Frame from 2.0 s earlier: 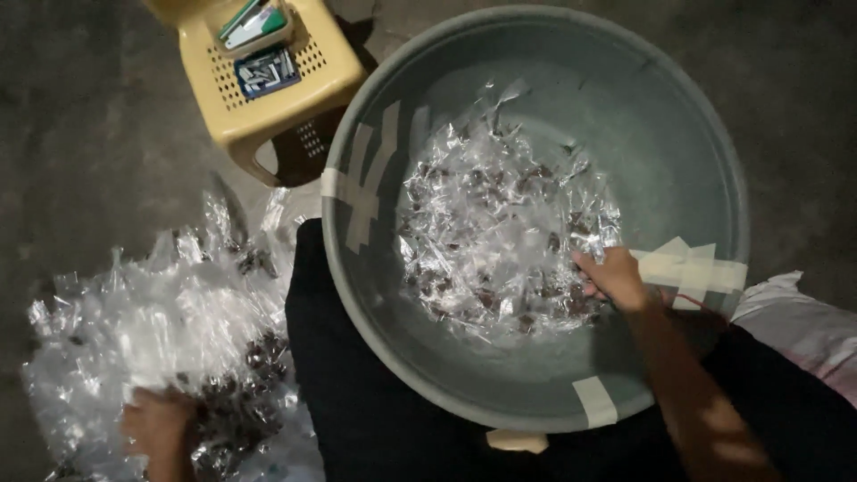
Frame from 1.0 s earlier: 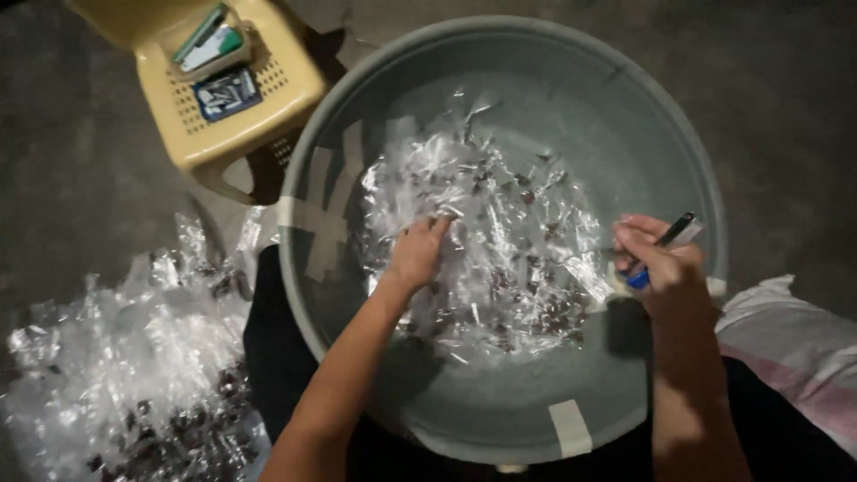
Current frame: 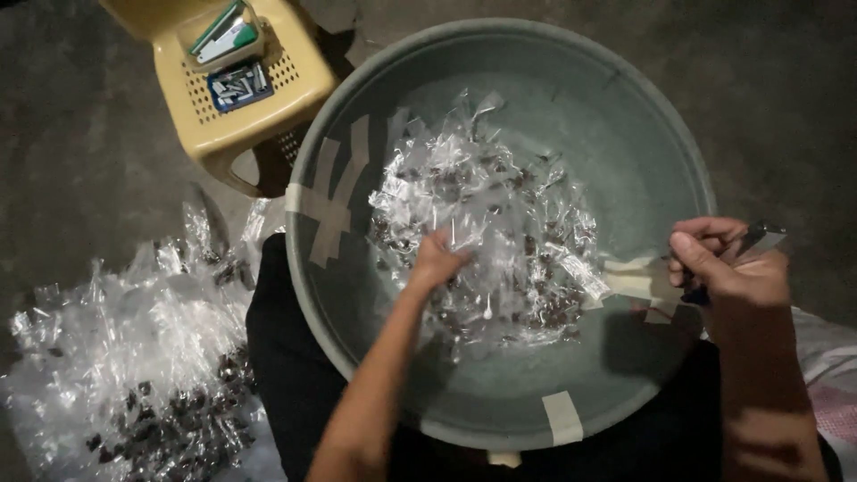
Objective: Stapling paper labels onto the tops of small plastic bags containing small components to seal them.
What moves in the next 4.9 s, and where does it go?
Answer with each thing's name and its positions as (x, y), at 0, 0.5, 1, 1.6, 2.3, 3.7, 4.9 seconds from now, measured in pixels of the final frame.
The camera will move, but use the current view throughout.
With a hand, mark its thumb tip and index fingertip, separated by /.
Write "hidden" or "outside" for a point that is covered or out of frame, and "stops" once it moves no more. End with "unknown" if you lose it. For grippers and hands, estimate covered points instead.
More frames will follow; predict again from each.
blue and silver stapler: (737, 256) (721, 255) (644, 257) (623, 240) (590, 296) (672, 265) (637, 240)
bunch of small clear plastic bags: (627, 272) (622, 274) (569, 264) (527, 250) (520, 296) (585, 307) (548, 245)
left hand: (470, 256)/(466, 247) (433, 211)/(430, 219) (492, 198)/(482, 180) (492, 214)/(488, 206) (516, 257)/(517, 270) (559, 348)/(552, 357) (532, 245)/(515, 228)
right hand: (682, 244)/(682, 233) (668, 242)/(666, 231) (599, 261)/(591, 221) (568, 228)/(572, 216) (529, 317)/(534, 305) (626, 272)/(622, 267) (585, 242)/(579, 198)

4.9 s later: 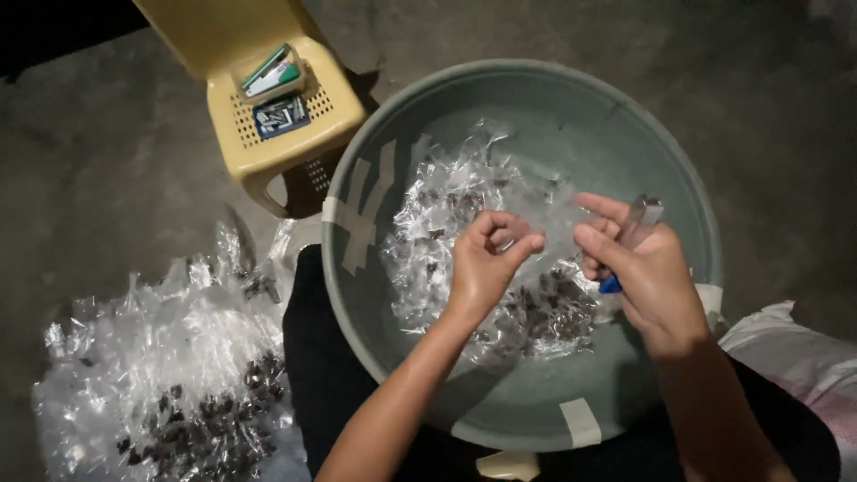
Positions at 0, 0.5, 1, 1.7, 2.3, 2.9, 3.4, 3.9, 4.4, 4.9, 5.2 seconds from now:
blue and silver stapler: (632, 237) (631, 248) (595, 244) (545, 243) (638, 233) (572, 248) (597, 234) (625, 222) (634, 220) (628, 230) (640, 230)
bunch of small clear plastic bags: (553, 245) (532, 261) (518, 274) (502, 291) (89, 349) hidden hidden hidden hidden hidden hidden
bunch of small clear plastic bags: hidden hidden hidden hidden hidden hidden (545, 242) (548, 230) (554, 244) (556, 257) (576, 265)
left hand: (539, 246)/(522, 231) (509, 244)/(501, 244) (538, 293)/(540, 258) (506, 288)/(511, 313) (124, 381)/(111, 400) (435, 266)/(439, 230) (516, 233)/(513, 235) (524, 225)/(526, 182) (536, 258)/(549, 233) (539, 259)/(554, 249) (585, 288)/(576, 293)
right hand: (586, 239)/(579, 202) (574, 259)/(562, 219) (543, 258)/(544, 242) (544, 190)/(525, 242) (615, 213)/(611, 216) (550, 236)/(556, 238) (579, 212)/(580, 211) (580, 219)/(580, 192) (586, 209)/(586, 203) (577, 238)/(573, 218) (581, 233)/(590, 223)

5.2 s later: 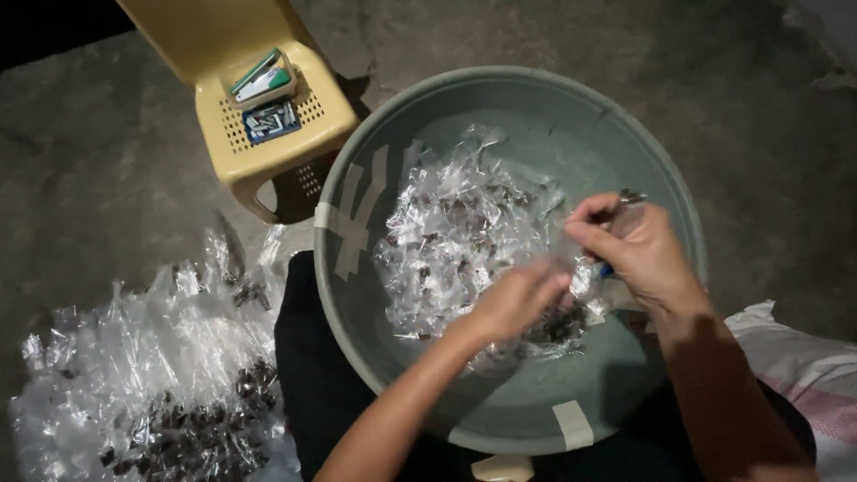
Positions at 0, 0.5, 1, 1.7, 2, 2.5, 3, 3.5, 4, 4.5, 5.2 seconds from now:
blue and silver stapler: (623, 226) (751, 233) (696, 236) (611, 235) (615, 228) (605, 224) (593, 228) (548, 246) (603, 226) (537, 281) (611, 254)
bunch of small clear plastic bags: (562, 261) (647, 235) (623, 261) (538, 255) (529, 259) (528, 259) (524, 267) (494, 277) (377, 333) (176, 367) hidden
left hand: (571, 283)/(562, 290) (528, 273)/(523, 255) (517, 229)/(520, 227) (534, 256)/(529, 243) (505, 248)/(509, 244) (507, 254)/(515, 252) (524, 272)/(534, 304) (496, 277)/(497, 303) (364, 351)/(363, 356) (196, 379)/(161, 376) (430, 251)/(430, 250)
right hand: (567, 229)/(575, 220) (695, 235)/(695, 227) (645, 239)/(644, 235) (559, 253)/(556, 217) (561, 233)/(567, 221) (544, 254)/(540, 210) (534, 243)/(546, 233) (551, 211)/(506, 222) (609, 179)/(592, 212) (514, 271)/(518, 276) (579, 249)/(574, 243)

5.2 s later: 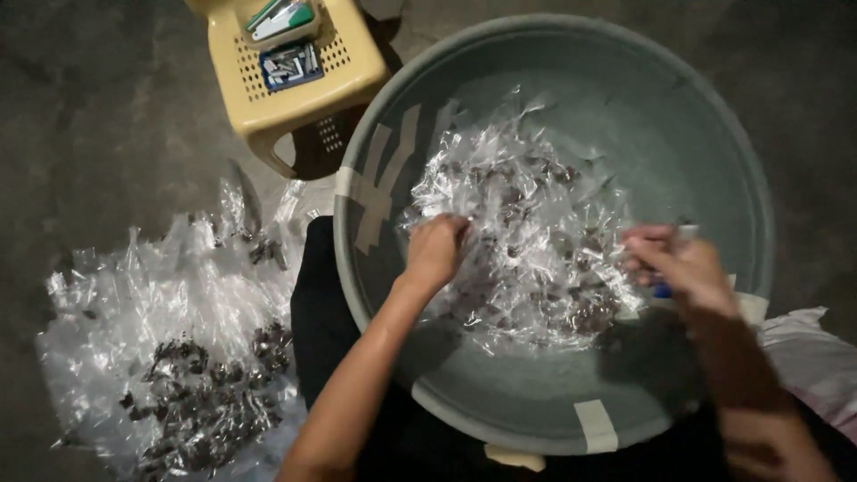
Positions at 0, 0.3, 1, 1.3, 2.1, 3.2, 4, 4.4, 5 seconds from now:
blue and silver stapler: (676, 256) (697, 262) (666, 266) (846, 264) (740, 256) (674, 248) (674, 251) outside (851, 261)
bunch of small clear plastic bags: (609, 258) (614, 266) (597, 275) (726, 293) (657, 262) (588, 250) (595, 282) (714, 246) (724, 267)
left hand: (465, 233)/(465, 231) (520, 231)/(524, 223) (590, 277)/(592, 267) (556, 292)/(561, 285) (581, 210)/(586, 200) (571, 235)/(587, 233) (626, 312)/(610, 291) (520, 257)/(520, 249) (555, 247)/(553, 244)
right hand: (638, 247)/(631, 239) (648, 278)/(643, 254) (615, 255)/(611, 247) (782, 240)/(791, 237) (687, 258)/(676, 224) (617, 244)/(617, 203) (612, 252)/(617, 233) (779, 248)/(785, 240) (762, 251)/(778, 237)

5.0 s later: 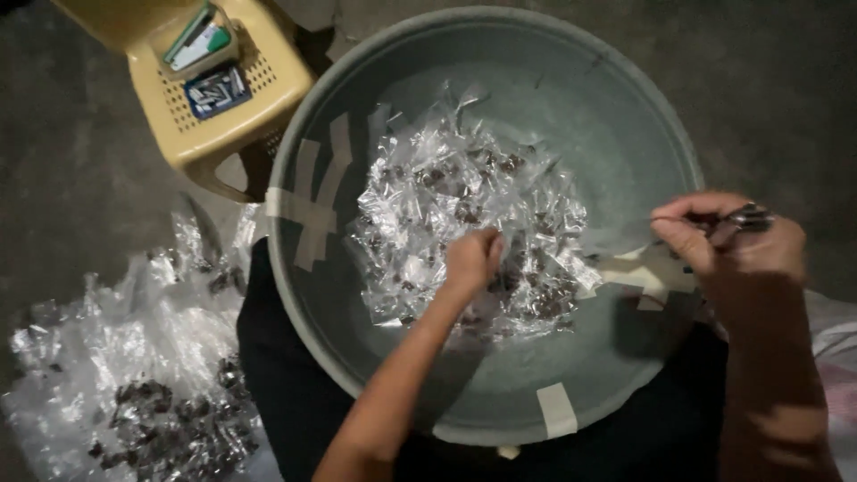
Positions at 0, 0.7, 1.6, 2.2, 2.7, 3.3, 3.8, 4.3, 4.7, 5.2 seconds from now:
blue and silver stapler: (734, 229) (558, 255) (554, 275) (571, 231) (503, 242) (638, 216) (612, 221) (584, 226) (559, 230) (545, 237)
bunch of small clear plastic bags: (629, 248) (504, 293) (459, 306) (461, 314) (464, 319) (125, 388) hidden hidden hidden hidden
bunch of small clear plastic bags: hidden hidden hidden hidden hidden hidden hidden hidden (494, 235) (478, 260)
left hand: (497, 243)/(496, 241) (494, 269)/(502, 259) (440, 320)/(426, 218) (460, 286)/(487, 320) (478, 317)/(487, 337) (112, 391)/(152, 421) (296, 248)/(300, 234) (472, 240)/(474, 249) (474, 238)/(469, 219) (454, 244)/(451, 239)
right hand: (660, 228)/(671, 213) (525, 276)/(519, 256) (492, 295)/(487, 277) (526, 194)/(532, 170) (483, 184)/(479, 244) (621, 193)/(619, 198) (513, 237)/(502, 217) (566, 259)/(567, 252) (518, 218)/(514, 203) (501, 257)/(505, 238)

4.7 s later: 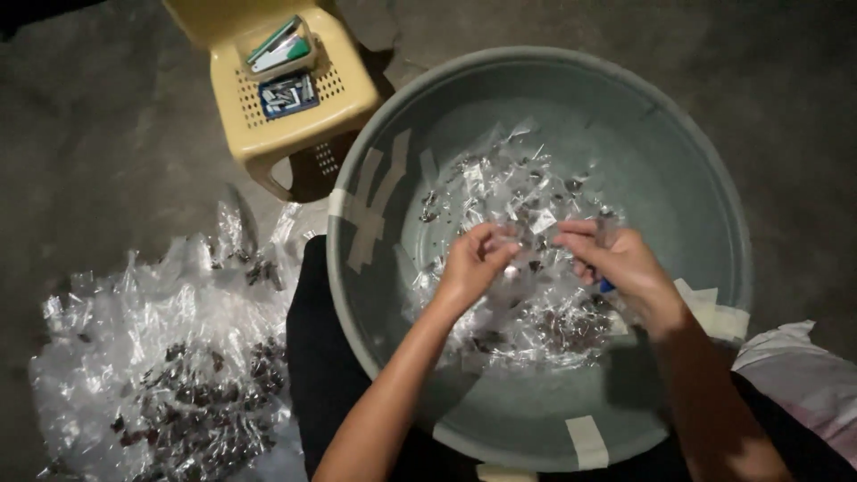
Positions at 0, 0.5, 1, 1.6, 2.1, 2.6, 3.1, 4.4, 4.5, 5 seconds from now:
blue and silver stapler: (605, 254) (593, 259) (634, 271) (640, 271) (738, 268) (753, 292) (766, 311) (662, 272) (646, 276) (657, 254)
bunch of small clear plastic bags: (538, 252) (522, 274) (547, 284) (547, 261) (589, 295) (662, 309) (645, 301) (547, 306) (544, 305) (565, 285)
left hand: (519, 252)/(514, 234) (500, 255)/(497, 250) (462, 218)/(455, 212) (508, 252)/(488, 155) (530, 331)/(531, 320) (430, 257)/(425, 263) (472, 207)/(435, 215) (462, 203)/(538, 197) (464, 209)/(545, 191) (556, 294)/(560, 251)
right hand: (565, 238)/(561, 223) (547, 273)/(551, 256) (586, 269)/(590, 255) (579, 279)/(577, 223) (655, 265)/(668, 262) (713, 296)/(706, 291) (693, 306)/(705, 331) (598, 287)/(597, 273) (584, 299)/(574, 261) (601, 254)/(602, 240)

